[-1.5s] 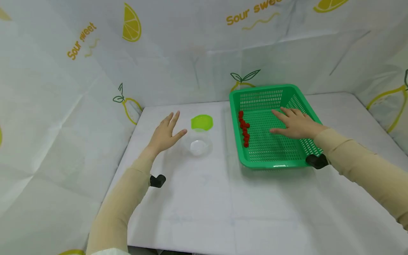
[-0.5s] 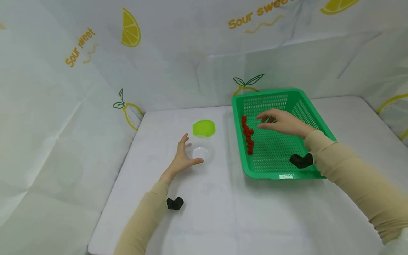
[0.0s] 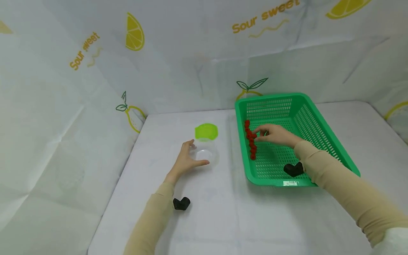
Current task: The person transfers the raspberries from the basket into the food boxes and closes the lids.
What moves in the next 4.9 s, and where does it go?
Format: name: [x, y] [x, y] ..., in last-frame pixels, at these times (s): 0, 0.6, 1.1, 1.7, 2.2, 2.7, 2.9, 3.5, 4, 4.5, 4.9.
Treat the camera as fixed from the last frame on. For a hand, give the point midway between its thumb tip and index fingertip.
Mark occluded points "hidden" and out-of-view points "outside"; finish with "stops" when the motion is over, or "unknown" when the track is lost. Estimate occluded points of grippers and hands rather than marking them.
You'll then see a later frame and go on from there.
red raspberry: [253, 147] [253, 147] [253, 147] [252, 147] [249, 144] [250, 128] [234, 124] [196, 133] [197, 145] [199, 147] [200, 157]
right hand: [259, 137] [261, 146] [259, 147] [257, 147] [257, 143] [257, 126] [242, 123] [203, 132] [203, 145] stops

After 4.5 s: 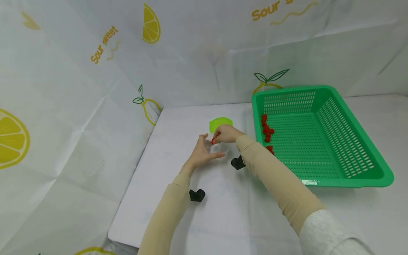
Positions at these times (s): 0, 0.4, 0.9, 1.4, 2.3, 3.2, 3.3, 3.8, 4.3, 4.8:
red raspberry: [213, 142] [214, 152] stops
right hand: [218, 142] [219, 141] [219, 141] [225, 132] [269, 128] [276, 146] stops

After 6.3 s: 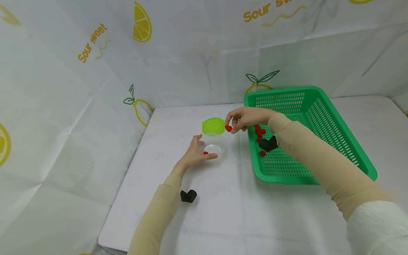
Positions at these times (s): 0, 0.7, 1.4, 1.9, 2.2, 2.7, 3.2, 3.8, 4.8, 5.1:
red raspberry: [229, 128] [211, 135] [209, 141] [209, 141] [208, 142] [207, 147] stops
right hand: [234, 129] [216, 136] [214, 142] [214, 143] [214, 144] [213, 143] [212, 143] [215, 136] [250, 127] [262, 132]

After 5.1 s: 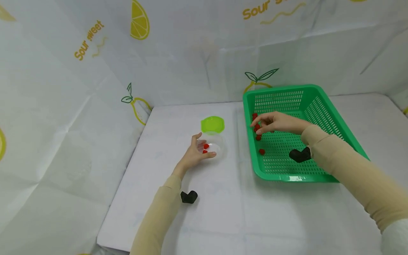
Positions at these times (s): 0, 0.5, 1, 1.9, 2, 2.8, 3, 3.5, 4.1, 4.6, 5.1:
red raspberry: [262, 152] [262, 152] [262, 152] [262, 151] [262, 151] [263, 148] [265, 146] [267, 135] [248, 127] [225, 126] [209, 134]
right hand: [260, 130] [267, 140] [267, 147] [268, 152] [268, 152] [269, 148] [270, 145] [272, 135] [253, 127] [229, 126] [214, 133]

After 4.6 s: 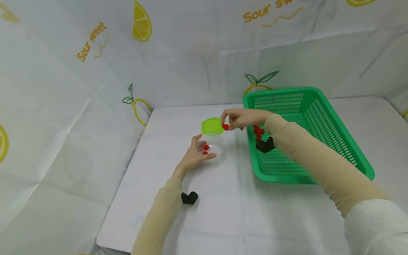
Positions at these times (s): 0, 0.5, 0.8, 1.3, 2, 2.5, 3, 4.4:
red raspberry: [226, 127] [210, 135] [208, 137] [209, 139] [210, 140] [210, 140] [210, 140] [213, 148]
right hand: [230, 127] [215, 134] [213, 137] [215, 139] stops

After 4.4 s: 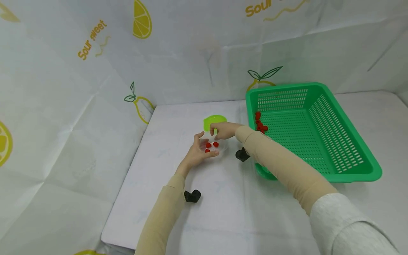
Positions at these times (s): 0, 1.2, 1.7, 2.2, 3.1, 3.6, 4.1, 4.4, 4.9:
right hand: [218, 138] [242, 124] [264, 120] [269, 130] stops

